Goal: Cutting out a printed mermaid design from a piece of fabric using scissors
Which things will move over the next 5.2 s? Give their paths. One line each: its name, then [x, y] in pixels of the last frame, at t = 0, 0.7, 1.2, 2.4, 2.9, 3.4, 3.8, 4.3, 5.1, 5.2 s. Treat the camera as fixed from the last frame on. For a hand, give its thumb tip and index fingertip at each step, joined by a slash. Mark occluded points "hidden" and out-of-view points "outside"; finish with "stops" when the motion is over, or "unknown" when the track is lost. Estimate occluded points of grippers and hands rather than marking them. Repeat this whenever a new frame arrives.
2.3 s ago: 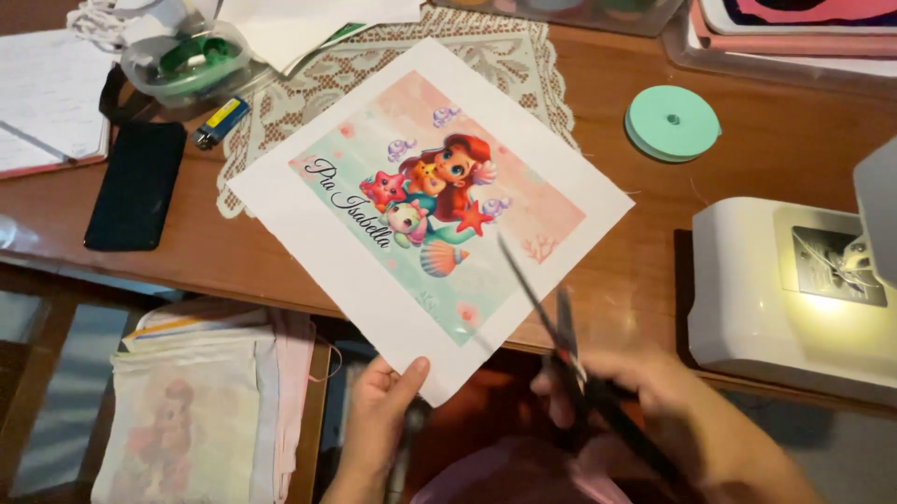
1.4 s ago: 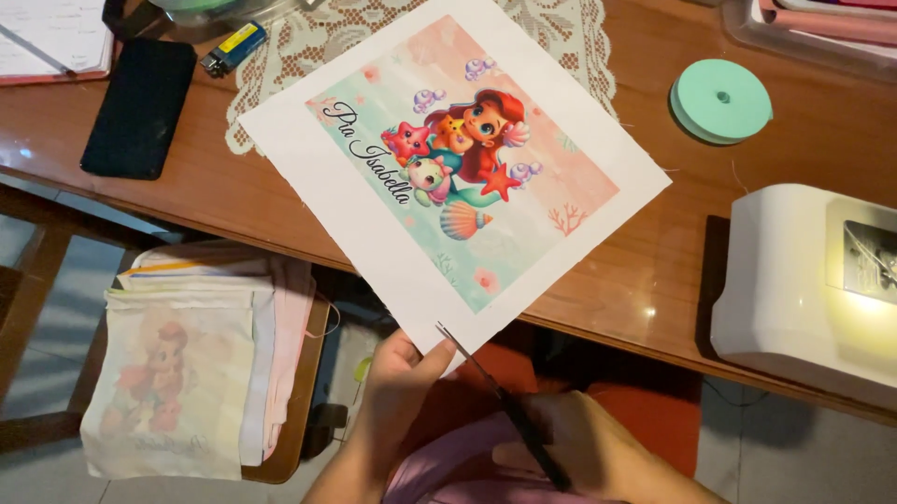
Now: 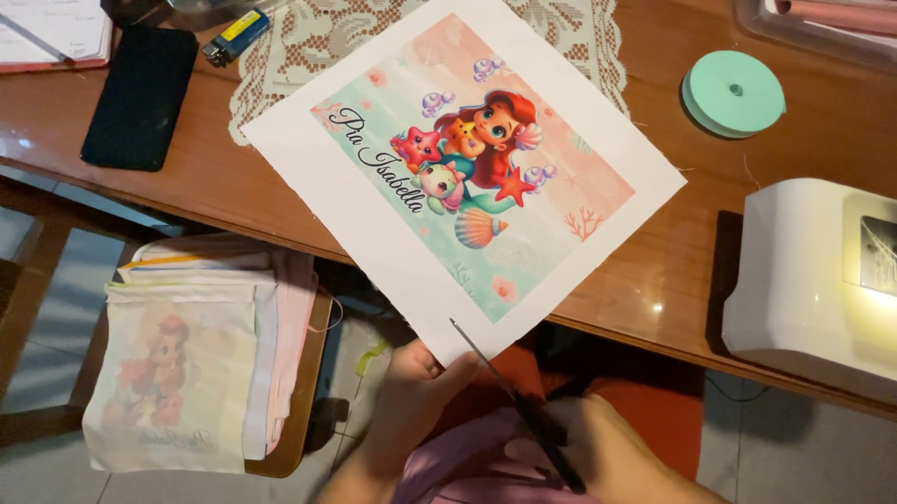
white fabric with mermaid print: [467, 169] [472, 180] [473, 185] [474, 202] [475, 205] [476, 209] [479, 213] [480, 220] stops
black-handled scissors: [517, 399] [508, 393] [510, 391] [500, 388] [496, 388] [487, 386] [488, 389] [487, 390] [480, 386] [475, 383]
left hand: [478, 357]/[477, 356] [487, 373]/[474, 386] [467, 359]/[468, 359] [479, 382]/[471, 398] [474, 377]/[475, 395] [455, 368]/[445, 392] [457, 373]/[445, 399] [461, 379]/[468, 403] [430, 362]/[434, 370] [434, 357]/[439, 390]
right hand: [508, 442]/[543, 464] [505, 450]/[513, 453] [507, 442]/[539, 448] [504, 440]/[542, 446] [501, 439]/[542, 440] [488, 445]/[538, 438] [496, 446]/[545, 441] [491, 442]/[547, 438] [484, 439]/[541, 434] [480, 440]/[536, 429]

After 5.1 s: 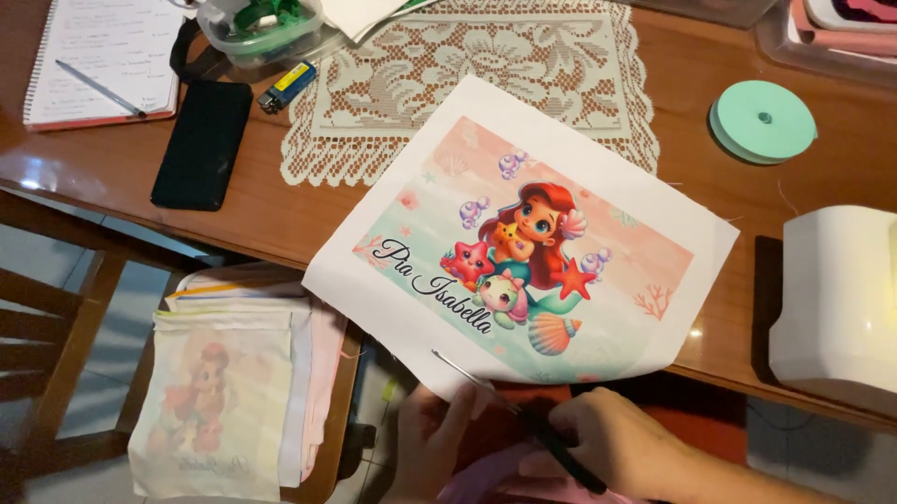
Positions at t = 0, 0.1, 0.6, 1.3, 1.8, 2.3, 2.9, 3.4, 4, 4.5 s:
black-handled scissors: [519, 413] [514, 410] [505, 402] [490, 391] [484, 385] [480, 382] [465, 377] [450, 368] [436, 362] [423, 355]
left hand: [467, 389]/[472, 397] [472, 384]/[479, 417] [478, 386]/[490, 401] [481, 393]/[490, 393] [482, 396]/[488, 403] [459, 380]/[474, 368] [449, 373]/[477, 363] [454, 372]/[480, 361] [456, 376]/[481, 367] [449, 406]/[461, 402]
right hand: [525, 468]/[583, 464] [521, 469]/[578, 458] [516, 454]/[567, 461] [489, 451]/[544, 449] [486, 441]/[544, 434] [485, 433]/[533, 435] [475, 431]/[527, 428] [457, 421]/[512, 418] [443, 409]/[500, 411] [428, 402]/[487, 398]

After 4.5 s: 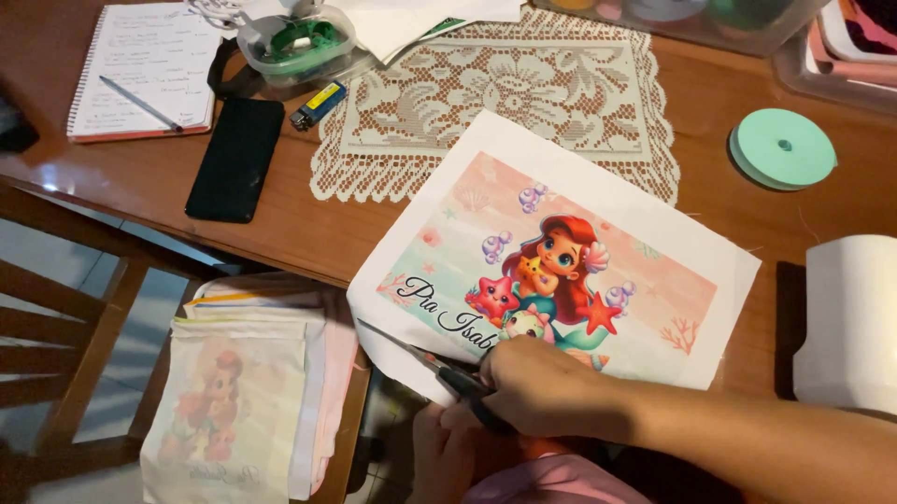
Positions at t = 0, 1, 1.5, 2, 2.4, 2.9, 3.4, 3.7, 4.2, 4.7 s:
white fabric with mermaid print: [545, 276] [544, 280] [544, 281] [545, 281] [547, 282] [551, 277] [508, 256] [489, 250] [485, 223] [499, 215]
black-handled scissors: [443, 372] [422, 361] [414, 357] [407, 352] [402, 347] [416, 328] [459, 241] [508, 176] [495, 153] [819, 315]
white fabric strip: hidden [390, 362] [375, 357] [372, 353] [373, 351] [427, 395] hidden hidden hidden hidden
left hand: [464, 424]/[476, 420] [480, 398]/[504, 435] [472, 399]/[491, 423] [467, 406]/[489, 411] [474, 394]/[478, 436] [457, 415]/[479, 413] [399, 399]/[398, 383] [359, 340]/[359, 290] [498, 337]/[491, 286] [536, 320]/[544, 263]
right hand: [448, 420]/[507, 418] [471, 395]/[491, 416] [415, 410]/[469, 412] [405, 405]/[472, 394] [397, 397]/[470, 385] [430, 376]/[488, 356] [513, 264]/[499, 213] [527, 211]/[557, 184] [538, 185]/[532, 145] [749, 361]/[765, 341]

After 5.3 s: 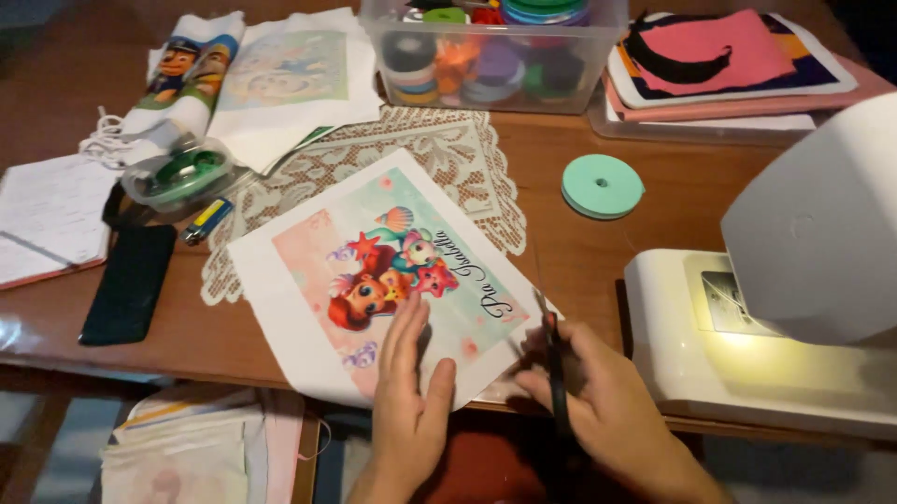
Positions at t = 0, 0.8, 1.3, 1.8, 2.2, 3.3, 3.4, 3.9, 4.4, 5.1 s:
white fabric with mermaid print: [392, 277] [403, 287] [403, 283] [399, 282] [398, 283] [404, 291] [404, 291] [403, 297] [409, 303] [410, 314]
black-handled scissors: [554, 357] outside [475, 480] [480, 484] [484, 483] [487, 487] [483, 486] [481, 483] [479, 483] [472, 482]
left hand: [441, 362]/[413, 305] [397, 426]/[414, 405] [429, 437]/[437, 421] [430, 438]/[440, 426] [433, 441]/[442, 425] [447, 457]/[451, 464] [449, 461]/[450, 468] [455, 473]/[456, 476] [459, 485]/[463, 488] [467, 493]/outside
right hand: [523, 383]/[535, 341] outside outside outside outside outside outside outside outside outside

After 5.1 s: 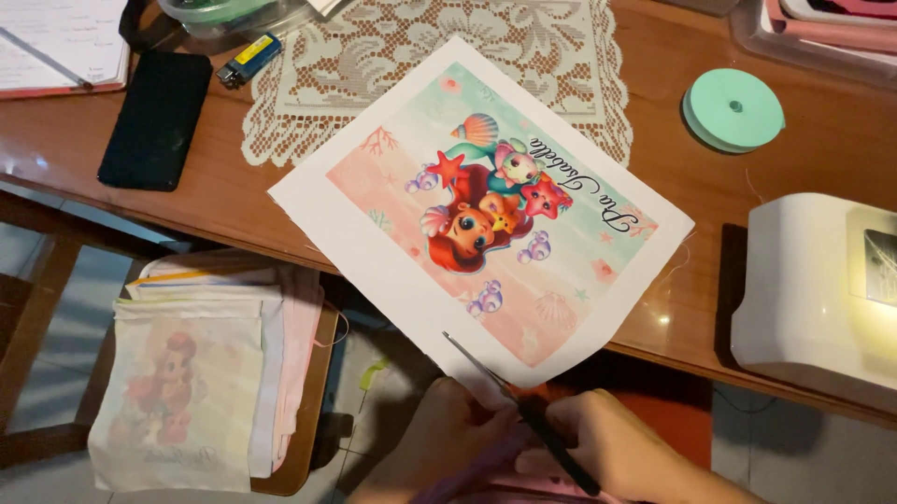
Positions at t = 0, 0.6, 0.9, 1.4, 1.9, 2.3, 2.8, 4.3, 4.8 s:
white fabric with mermaid print: [482, 217] [483, 223] [486, 225] [485, 232] [484, 235] [485, 234] [487, 238] [492, 239] [493, 242]
black-handled scissors: [519, 403] [518, 403] [513, 399] [509, 397] [493, 390] [486, 385] [478, 379] [457, 363] [448, 360]
left hand: [519, 413]/[501, 439] [487, 385]/[484, 400] [473, 381]/[485, 401] [475, 384]/[497, 391] [476, 388]/[492, 403] [485, 390]/[508, 390] [491, 394]/[513, 407] [484, 413]/[517, 410] unknown
right hand: [526, 465]/[574, 459] [523, 456]/[563, 459] [517, 461]/[565, 451] [512, 449]/[564, 446] [499, 446]/[548, 442] [489, 446]/[540, 437] [480, 442]/[537, 430] [464, 426]/[515, 411] [455, 424]/[510, 413]

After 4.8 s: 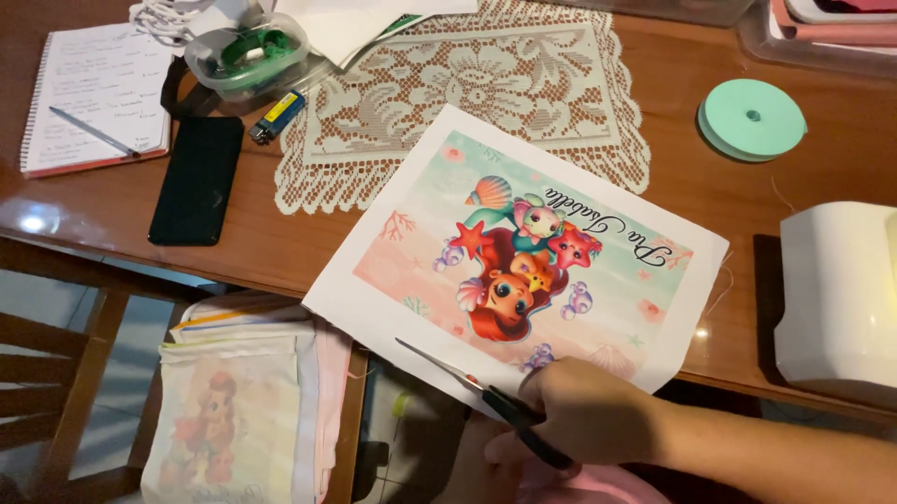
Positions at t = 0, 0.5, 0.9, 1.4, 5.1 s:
black-handled scissors: [484, 392] [474, 388] [463, 376] [451, 357] [377, 328]
right hand: [496, 458]/[551, 444] [511, 439]/[548, 434] [507, 418]/[533, 418] [461, 408]/[521, 402] [372, 385]/[447, 381]

